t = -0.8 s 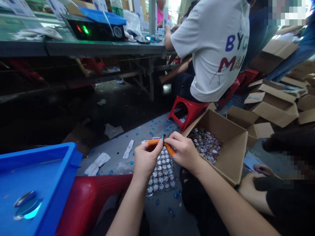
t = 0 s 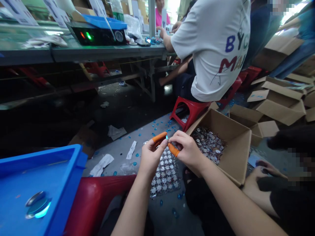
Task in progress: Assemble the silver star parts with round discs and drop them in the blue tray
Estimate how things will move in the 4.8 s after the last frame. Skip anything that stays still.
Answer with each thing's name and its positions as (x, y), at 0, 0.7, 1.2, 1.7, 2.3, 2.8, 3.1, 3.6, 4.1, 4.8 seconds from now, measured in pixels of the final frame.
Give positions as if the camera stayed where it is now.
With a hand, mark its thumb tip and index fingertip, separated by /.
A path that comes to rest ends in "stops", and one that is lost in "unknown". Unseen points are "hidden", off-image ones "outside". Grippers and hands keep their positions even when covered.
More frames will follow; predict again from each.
left hand: (168, 141)/(165, 134) (164, 137)/(161, 135) (168, 140)/(166, 141) (166, 140)/(164, 143) (165, 140)/(163, 141) (165, 142)/(165, 141) (164, 140)/(164, 140) (166, 139)/(163, 137) (163, 138)/(161, 140) (167, 139)/(164, 134)
right hand: (171, 146)/(167, 145) (170, 142)/(169, 140) (169, 144)/(167, 142) (168, 145)/(166, 144) (168, 144)/(165, 143) (168, 143)/(167, 141) (166, 143)/(168, 140) (169, 143)/(168, 142) (168, 145)/(169, 143) (175, 135)/(174, 136)

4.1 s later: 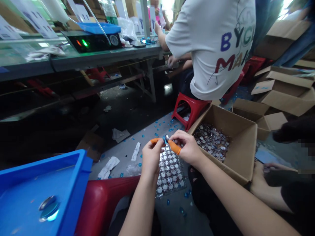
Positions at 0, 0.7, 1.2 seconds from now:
round metal disc with blue film: (166, 139) (169, 133) (169, 138)
right hand: (168, 145)/(169, 143) (174, 135)/(173, 135) (176, 139)/(177, 143)

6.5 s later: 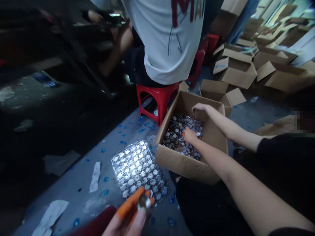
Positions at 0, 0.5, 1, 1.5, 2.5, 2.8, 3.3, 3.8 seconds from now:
round metal disc with blue film: hidden hidden hidden (136, 232) (105, 233) (117, 233) (128, 230) (126, 229)
silver star part: hidden hidden hidden (148, 216) (112, 226) (123, 230) (134, 224) (132, 223)

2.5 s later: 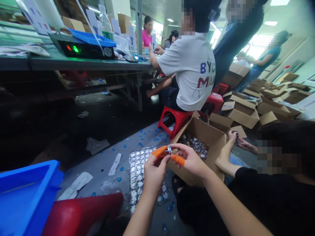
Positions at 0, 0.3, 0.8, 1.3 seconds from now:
round metal disc with blue film: (168, 151) (171, 153) stops
silver star part: (170, 149) (173, 152) stops
left hand: (168, 155)/(165, 148) (170, 157)/(170, 150) (170, 159)/(173, 154) (172, 158)/(173, 152)
right hand: (171, 160)/(169, 147) (175, 160)/(170, 149) (175, 162)/(170, 155) (175, 160)/(171, 152)

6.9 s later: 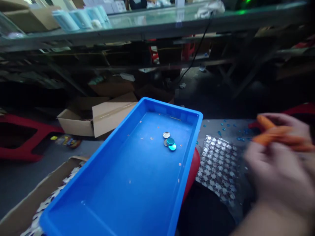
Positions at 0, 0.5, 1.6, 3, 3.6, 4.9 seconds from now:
round metal disc with blue film: hidden hidden hidden (166, 163) (154, 230) hidden
round metal disc with blue film: (170, 142) (171, 139) (313, 154) hidden outside outside

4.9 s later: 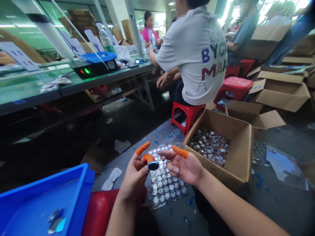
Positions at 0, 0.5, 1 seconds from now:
round metal disc with blue film: (154, 165) (150, 161) (148, 158)
left hand: (150, 165)/(147, 144) (146, 162)/(144, 143) (144, 160)/(142, 142)
right hand: (173, 147)/(161, 154) (166, 159)/(163, 153) (167, 151)/(167, 152)

